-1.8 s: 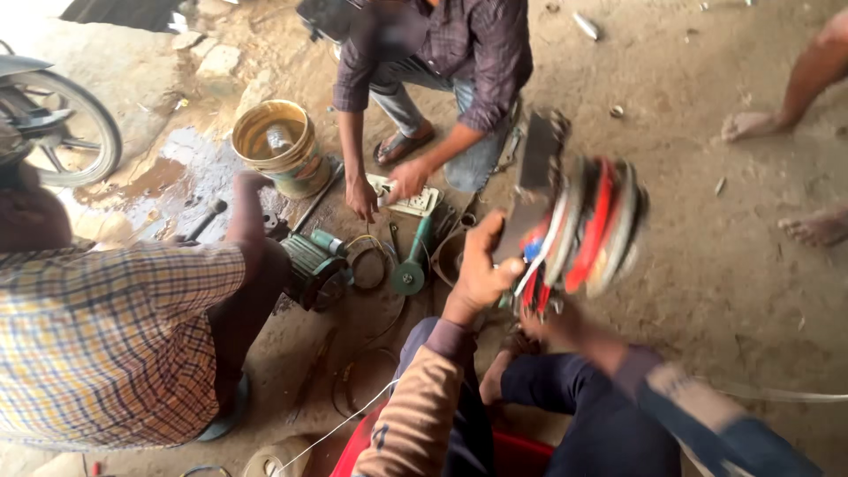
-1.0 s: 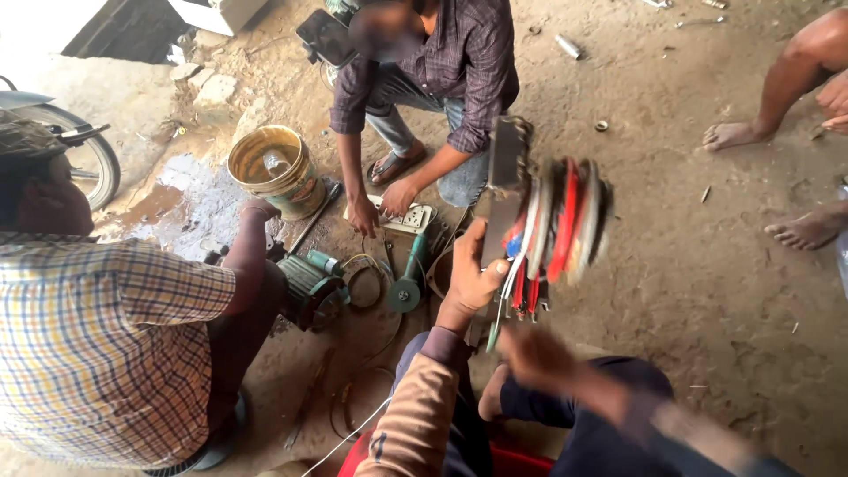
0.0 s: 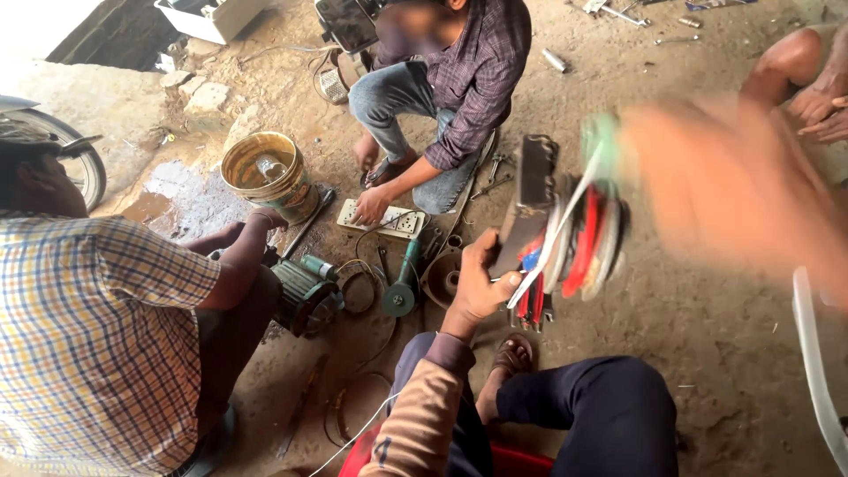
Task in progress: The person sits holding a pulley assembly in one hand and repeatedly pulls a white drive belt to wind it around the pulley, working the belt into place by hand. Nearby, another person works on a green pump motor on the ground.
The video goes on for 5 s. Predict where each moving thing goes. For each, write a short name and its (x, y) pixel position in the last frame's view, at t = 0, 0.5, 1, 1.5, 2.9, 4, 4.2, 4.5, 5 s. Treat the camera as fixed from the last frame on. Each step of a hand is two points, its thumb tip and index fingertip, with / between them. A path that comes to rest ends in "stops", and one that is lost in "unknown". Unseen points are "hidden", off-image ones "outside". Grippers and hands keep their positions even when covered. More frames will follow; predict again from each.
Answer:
red and metal pulley assembly: (559, 232) (573, 227) (584, 237) (556, 236) (535, 232) (549, 228) (559, 241) (545, 235) (535, 241)
thin white belt: (550, 245) (547, 266) (565, 257) (547, 239) (522, 232) (532, 254) (550, 245) (526, 252) (516, 248)
small green cloth: (603, 146) (507, 397) (550, 273) (611, 93) (560, 108) (529, 410) (588, 145) (496, 345) hidden
left hand: (521, 279)/(514, 246) (533, 274)/(519, 247) (548, 295)/(526, 251) (524, 293)/(514, 247) (511, 284)/(506, 228) (523, 286)/(504, 232) (528, 300)/(519, 250) (521, 290)/(515, 241) (514, 290)/(511, 239)
right hand: (647, 167)/(646, 153) (531, 400)/(529, 393) (547, 270)/(545, 263) (640, 125)/(637, 97) (590, 127)/(595, 117) (559, 390)/(558, 383) (597, 120)/(599, 124) (517, 360)/(518, 352) (506, 305)/(507, 300)

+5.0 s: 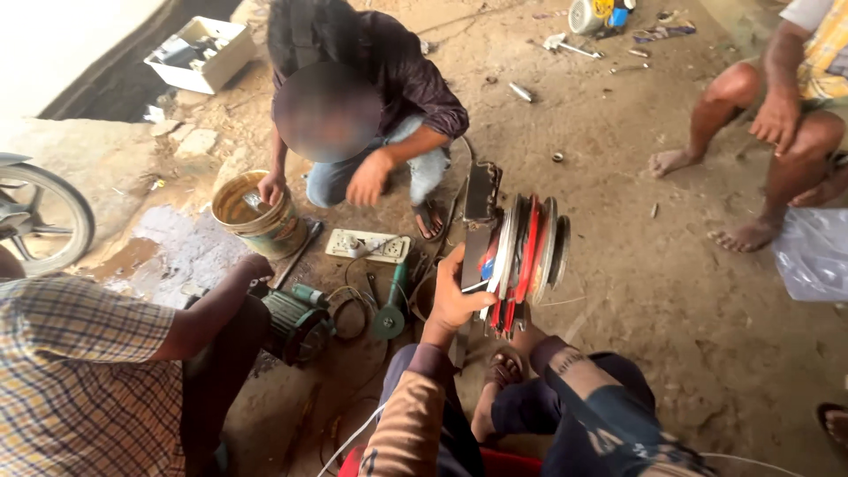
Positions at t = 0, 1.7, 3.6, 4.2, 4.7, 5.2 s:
red and metal pulley assembly: (511, 252) (522, 232) (513, 255) (516, 240) (516, 246) (543, 255)
thin white belt: (500, 265) (509, 256) (501, 265) (498, 266) (504, 271) (527, 273)
small green cloth: hidden hidden hidden (533, 366) (482, 352) (543, 258)
left hand: (495, 298)/(490, 252) (509, 299)/(488, 253) (500, 316)/(489, 255) (494, 295)/(484, 255) (499, 302)/(486, 260) (513, 313)/(499, 264)
right hand: (495, 321)/(495, 317) (537, 193)/(527, 188) (527, 161)/(543, 172) (544, 305)/(553, 297) (503, 367)/(498, 360) (520, 244)/(521, 240)

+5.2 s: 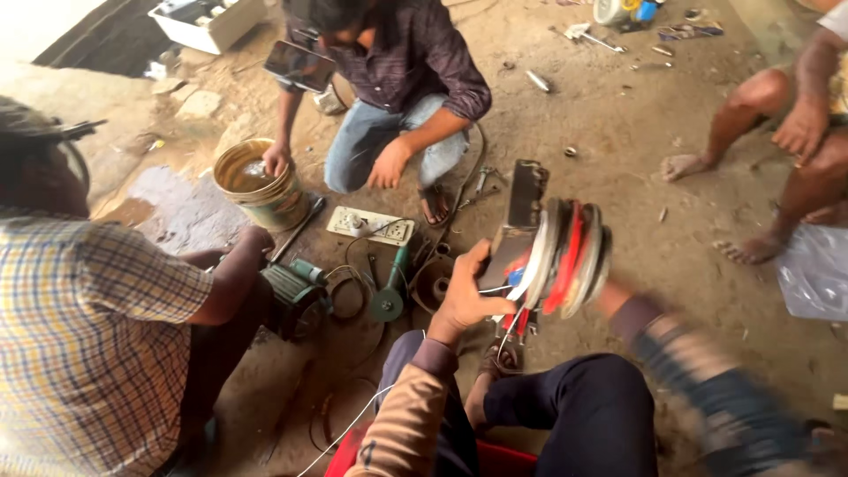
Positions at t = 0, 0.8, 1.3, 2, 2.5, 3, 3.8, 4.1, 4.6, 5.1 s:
red and metal pulley assembly: (551, 252) (534, 224) (524, 179) (518, 255) (531, 214) (535, 250) (522, 240) (520, 235) (532, 259) (526, 235)
thin white belt: (531, 268) (525, 225) (512, 202) (499, 265) (510, 234) (517, 265) (509, 256) (507, 248) (518, 267) (509, 261)
small green cloth: (548, 255) (722, 40) hidden hidden (489, 366) (510, 293) (557, 136) (560, 144) (564, 156) (490, 406)
left hand: (516, 308)/(506, 258) (511, 277)/(503, 236) (514, 234)/(498, 205) (499, 305)/(494, 257) (508, 268)/(498, 228) (508, 308)/(505, 255) (501, 294)/(493, 247) (505, 292)/(491, 243) (505, 312)/(502, 256) (506, 293)/(492, 249)
right hand: (527, 238)/(528, 235) (745, 43)/(754, 50) (801, 23)/(809, 19) (499, 258)/(501, 245) (506, 374)/(505, 366) (559, 177)/(558, 178) (572, 157)/(580, 160) (500, 316)/(503, 312) (586, 171)/(575, 166) (518, 391)/(519, 385)

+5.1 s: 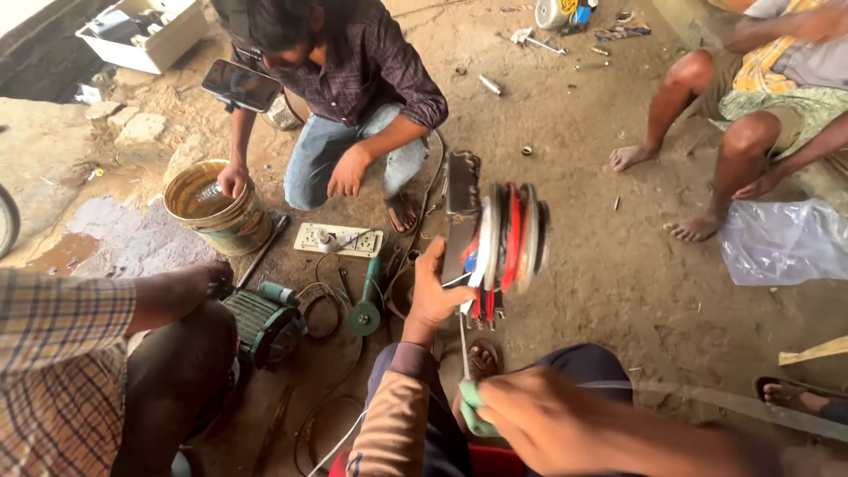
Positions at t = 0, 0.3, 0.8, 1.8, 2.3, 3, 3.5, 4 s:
red and metal pulley assembly: (493, 236) (505, 251) (501, 229) (509, 249) (518, 244) (491, 246) (495, 252) (496, 254)
thin white belt: (480, 262) (491, 266) (490, 249) (495, 267) (505, 262) (477, 269) (474, 269) (481, 280)
small green cloth: (476, 407) (481, 393) (488, 370) (512, 384) (526, 392) (464, 393) hidden hidden
left hand: (480, 294)/(462, 252) (479, 308)/(469, 263) (487, 283)/(469, 247) (485, 310)/(474, 258) (491, 302)/(478, 262) (476, 300)/(466, 249) (455, 288)/(468, 242) (432, 275)/(431, 206)
right hand: (501, 389)/(501, 382) (517, 214)/(511, 196) (511, 375)/(513, 372) (517, 189)/(511, 193) (542, 358)/(534, 348) (487, 398)/(491, 393) (492, 257)/(483, 242) (472, 282)/(471, 267)

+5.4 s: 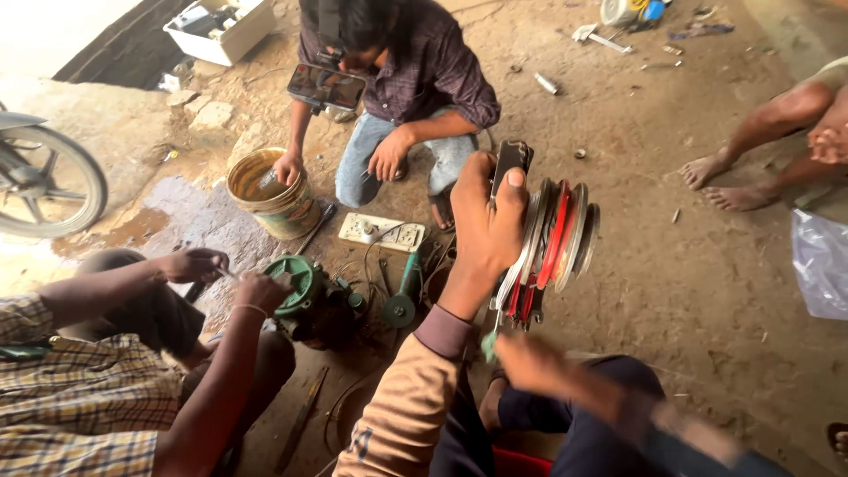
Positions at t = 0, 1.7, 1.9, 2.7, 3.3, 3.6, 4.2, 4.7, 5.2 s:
red and metal pulley assembly: (546, 236) (527, 234) (541, 238) (539, 234) (530, 231) (537, 249) (538, 238) (556, 249) (554, 240)
thin white belt: (514, 272) (498, 257) (519, 261) (511, 268) (504, 262) (512, 266) (508, 269) (524, 268) (529, 261)
small green cloth: (490, 346) (482, 359) (566, 291) (501, 369) (485, 368) (560, 128) (493, 373) (528, 280) (574, 156)
left hand: (521, 169)/(505, 180) (489, 164)/(490, 171) (501, 168)/(502, 172) (491, 177)/(501, 178) (482, 171)/(490, 173) (480, 191)/(491, 184) (486, 178)/(497, 176) (506, 186)/(513, 186) (506, 185)/(510, 185)
right hand: (511, 349)/(512, 346) (497, 370)/(502, 367) (600, 291)/(588, 255) (532, 370)/(536, 365) (511, 378)/(509, 372) (574, 157)/(580, 164) (510, 387)/(514, 382) (528, 280)/(527, 278) (600, 192)/(589, 166)

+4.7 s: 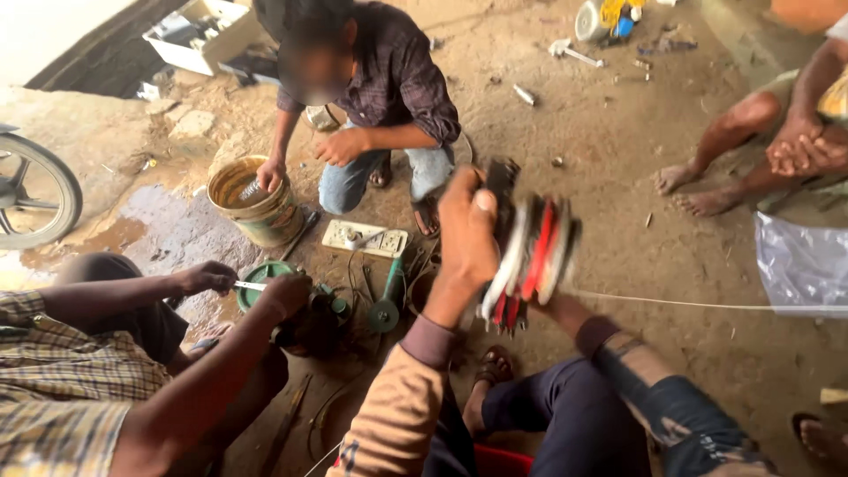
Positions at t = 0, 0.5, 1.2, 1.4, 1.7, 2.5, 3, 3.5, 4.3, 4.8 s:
red and metal pulley assembly: (530, 249) (528, 241) (528, 246) (532, 254) (521, 242) (539, 246) (546, 251) (529, 238) (520, 232) (528, 245)
thin white belt: (505, 272) (507, 262) (503, 266) (507, 272) (495, 268) (514, 273) (521, 267) (499, 264) stops
small green cloth: (507, 280) (547, 162) (512, 324) (545, 185) (477, 338) (484, 342) (575, 160) (474, 366) (476, 362) hidden
left hand: (481, 189)/(490, 190) (482, 188)/(486, 190) (482, 194)/(486, 192) (489, 198)/(497, 201) (474, 181)/(483, 185) (503, 189)/(506, 186) (511, 190)/(518, 192) (485, 174)/(498, 174) (474, 170)/(484, 171) (479, 183)/(493, 183)
right hand: (509, 283)/(508, 281) (571, 195)/(561, 171) (550, 325)/(535, 310) (557, 188)/(555, 182) (497, 340)/(497, 338) (501, 346)/(503, 345) (586, 175)/(597, 185) (489, 369)/(490, 367) (497, 376)/(496, 369) (520, 266)/(519, 252)

